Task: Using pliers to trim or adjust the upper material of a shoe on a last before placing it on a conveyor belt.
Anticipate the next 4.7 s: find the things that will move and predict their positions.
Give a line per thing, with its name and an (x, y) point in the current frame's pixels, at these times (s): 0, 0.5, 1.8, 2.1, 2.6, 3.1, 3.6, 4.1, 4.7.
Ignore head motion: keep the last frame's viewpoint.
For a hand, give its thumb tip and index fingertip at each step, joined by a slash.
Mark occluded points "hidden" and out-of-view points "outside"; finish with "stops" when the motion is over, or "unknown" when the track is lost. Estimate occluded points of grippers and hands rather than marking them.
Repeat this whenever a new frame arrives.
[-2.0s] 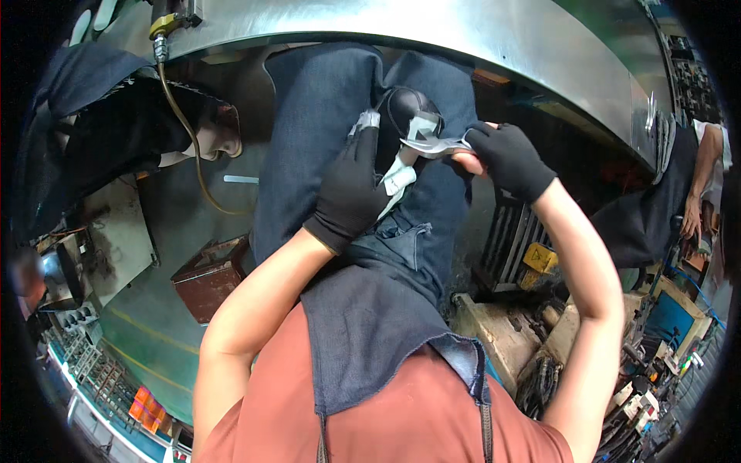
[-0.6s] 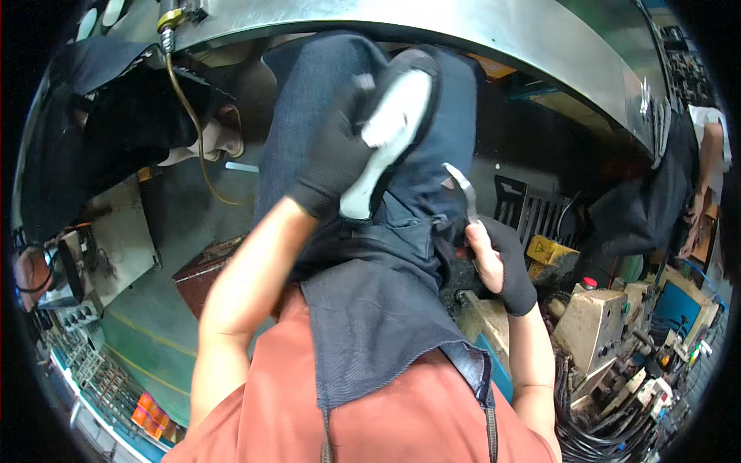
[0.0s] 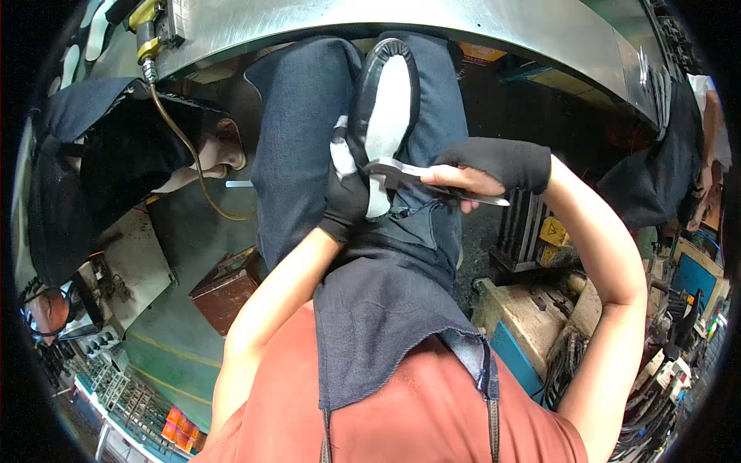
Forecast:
metal lasting pliers: (411, 175) (381, 178) (444, 193) (444, 150) (438, 106) (423, 137) (425, 136) (437, 158) (395, 123)
black shoe on last with white insole: (384, 122) (372, 126) (357, 163) (193, 20) outside stops
black shoe on last with white insole: hidden hidden outside outside outside outside outside (321, 143) (362, 138)
left hand: (347, 142)/(369, 138) (342, 155)/(339, 133) (365, 166)/(358, 130) outside outside outside outside (303, 115)/(294, 63) (334, 20)/(397, 52)
right hand: (425, 181)/(451, 190) (405, 190)/(423, 180) (444, 211)/(427, 226) (445, 164)/(427, 187) (450, 110)/(443, 111) (423, 151)/(413, 168) (425, 149)/(413, 163) (447, 177)/(425, 200) (419, 139)/(387, 151)

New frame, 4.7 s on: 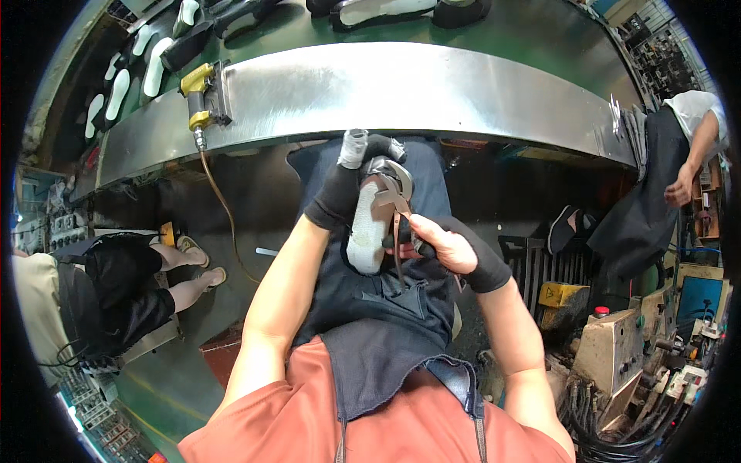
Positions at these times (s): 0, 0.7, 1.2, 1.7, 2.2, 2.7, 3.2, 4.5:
metal lasting pliers: (397, 208) (405, 207) (411, 205) (390, 220) (413, 230) (410, 254) (410, 229) (411, 270)
black shoe on last with white insole: (373, 220) (376, 304) (377, 228) (380, 213) (376, 225) (376, 227) (380, 227) (398, 217)
left hand: (355, 133)/(398, 155) (346, 240)/(383, 246) (371, 219)/(362, 191) (383, 240)/(354, 199) (371, 212)/(352, 185) (357, 245)/(372, 236) (389, 284)/(363, 230) (364, 230)/(378, 226)
right hand: (415, 221)/(391, 231) (412, 352)/(422, 331) (420, 207)/(409, 241) (401, 233)/(423, 234) (426, 239)/(449, 232) (422, 263)/(426, 287) (412, 259)/(418, 269) (426, 275)/(441, 277)

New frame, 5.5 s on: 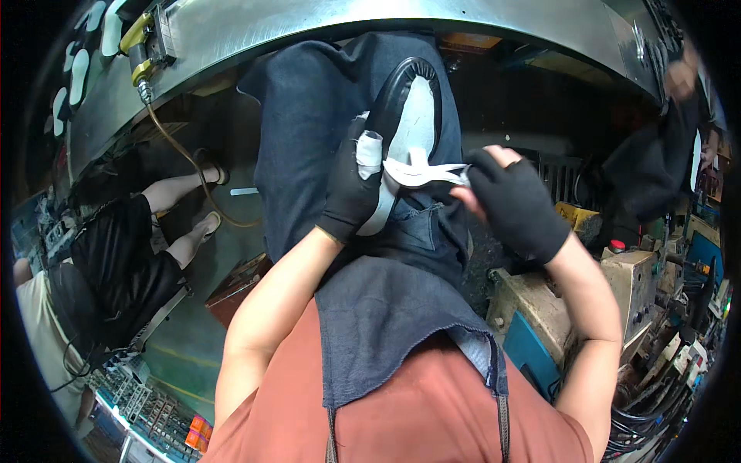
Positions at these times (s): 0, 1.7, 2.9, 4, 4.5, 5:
metal lasting pliers: (424, 174) (442, 168) (433, 111) (385, 151) (397, 128) (408, 107)
black shoe on last with white insole: (403, 137) (304, 107) outside outside hidden hidden
black loafer on last with white insole: hidden outside outside (319, 164) (323, 245) (358, 234)
left hand: (376, 150)/(369, 125) (327, 179)/(340, 154) outside (324, 54)/(384, 78) (317, 155)/(392, 203) (335, 153)/(367, 157)
right hand: (457, 194)/(475, 179) (443, 190)/(440, 212) (437, 129)/(431, 122) (402, 175)/(381, 209) (414, 302)/(421, 284) (411, 308)/(419, 276)

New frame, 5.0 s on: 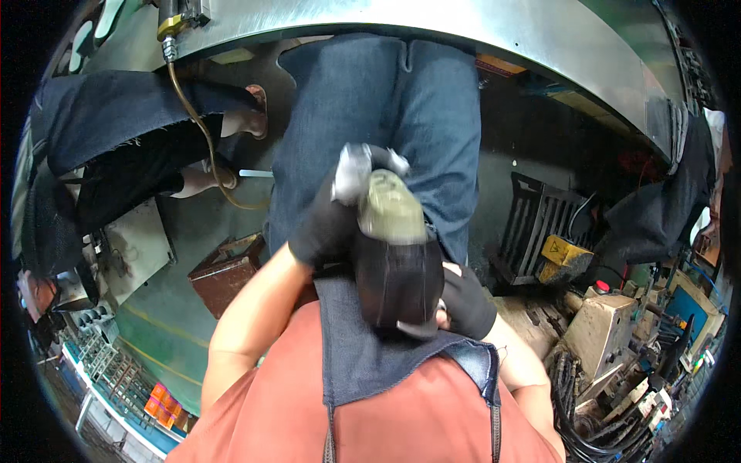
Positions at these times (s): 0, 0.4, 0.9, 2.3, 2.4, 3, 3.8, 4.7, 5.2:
metal lasting pliers: (450, 129) (459, 115) (431, 135) (436, 191) (448, 209) (402, 189) (430, 149) (439, 180) (437, 123)
black loafer on last with white insole: (396, 255) (410, 148) (423, 127) (404, 142) (394, 155) (418, 129) (395, 129) (407, 130) (400, 138)
left hand: (373, 161)/(400, 170) (406, 136)/(386, 96) (414, 168)/(381, 111) (386, 219)/(359, 151) (357, 235)/(335, 153) (398, 193)/(379, 148) (345, 105)/(393, 113) (377, 83)/(403, 101) (413, 175)/(394, 107)
right hand: (415, 322)/(425, 291) (473, 130)/(450, 161) (450, 158)/(476, 163) (450, 216)/(457, 219) (465, 231)/(475, 239) (431, 202)/(453, 200) (451, 177)/(461, 189) (460, 208)/(467, 217) (450, 162)/(456, 176)

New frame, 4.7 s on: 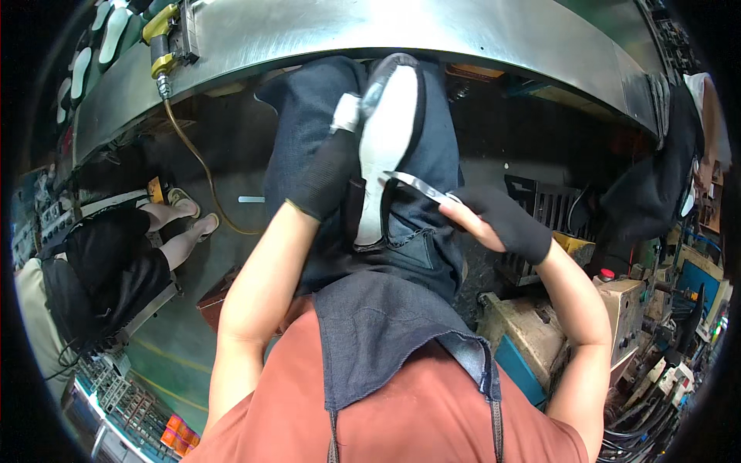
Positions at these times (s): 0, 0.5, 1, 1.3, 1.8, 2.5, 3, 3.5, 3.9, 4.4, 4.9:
metal lasting pliers: (419, 188) (410, 134) (450, 194) (429, 139) (417, 152) (436, 142) (423, 189) (387, 182) (395, 169) (404, 152) (394, 169)
black loafer on last with white insole: (387, 145) (381, 152) (409, 87) outside outside outside outside outside hidden hidden hidden
black loafer on green last: hidden hidden outside outside outside outside (349, 170) (368, 190) (370, 268) (377, 172) (395, 156)
left hand: (352, 104)/(381, 118) (394, 185)/(371, 125) (407, 76)/(412, 78) outside outside outside (352, 98)/(364, 89) (331, 93)/(398, 114) (323, 239)/(382, 191) (362, 128)/(348, 101) (401, 192)/(356, 142)
right hand: (441, 210)/(452, 220) (425, 167)/(434, 181) (455, 208)/(421, 234) (438, 151)/(410, 180) (430, 153)/(406, 171) (448, 149)/(423, 178) (439, 217)/(409, 245) (412, 198)/(391, 232) (398, 327)/(388, 300) (422, 169)/(415, 205) (416, 187)/(445, 187)

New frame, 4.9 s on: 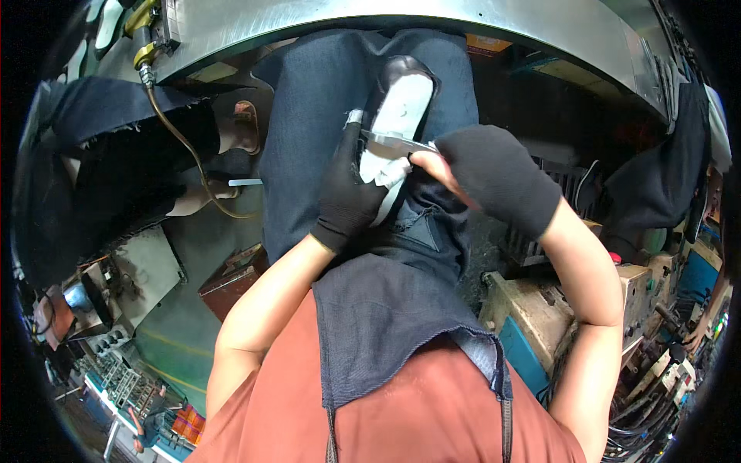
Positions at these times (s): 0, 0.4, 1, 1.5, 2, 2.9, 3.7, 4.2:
metal lasting pliers: (394, 144) (431, 147) (435, 181) (412, 165) (460, 170) (364, 230) (401, 203) (434, 185)
black loafer on green last: (396, 130) (399, 134) (383, 140) (382, 142) (403, 144) (377, 114) (401, 127) (397, 135)
left hand: (402, 168)/(353, 115) (383, 116)/(358, 84) (333, 163)/(377, 164) (385, 215)/(353, 149) (376, 177)/(363, 139) (357, 144)/(328, 114) (386, 130)/(370, 105) (387, 122)/(387, 104)
right hand: (418, 163)/(449, 164) (451, 165)/(464, 183) (445, 204)/(444, 230) (424, 199)/(431, 216) (475, 200)/(469, 224) (402, 227)/(426, 230) (434, 234)/(460, 209) (458, 222)/(465, 232)

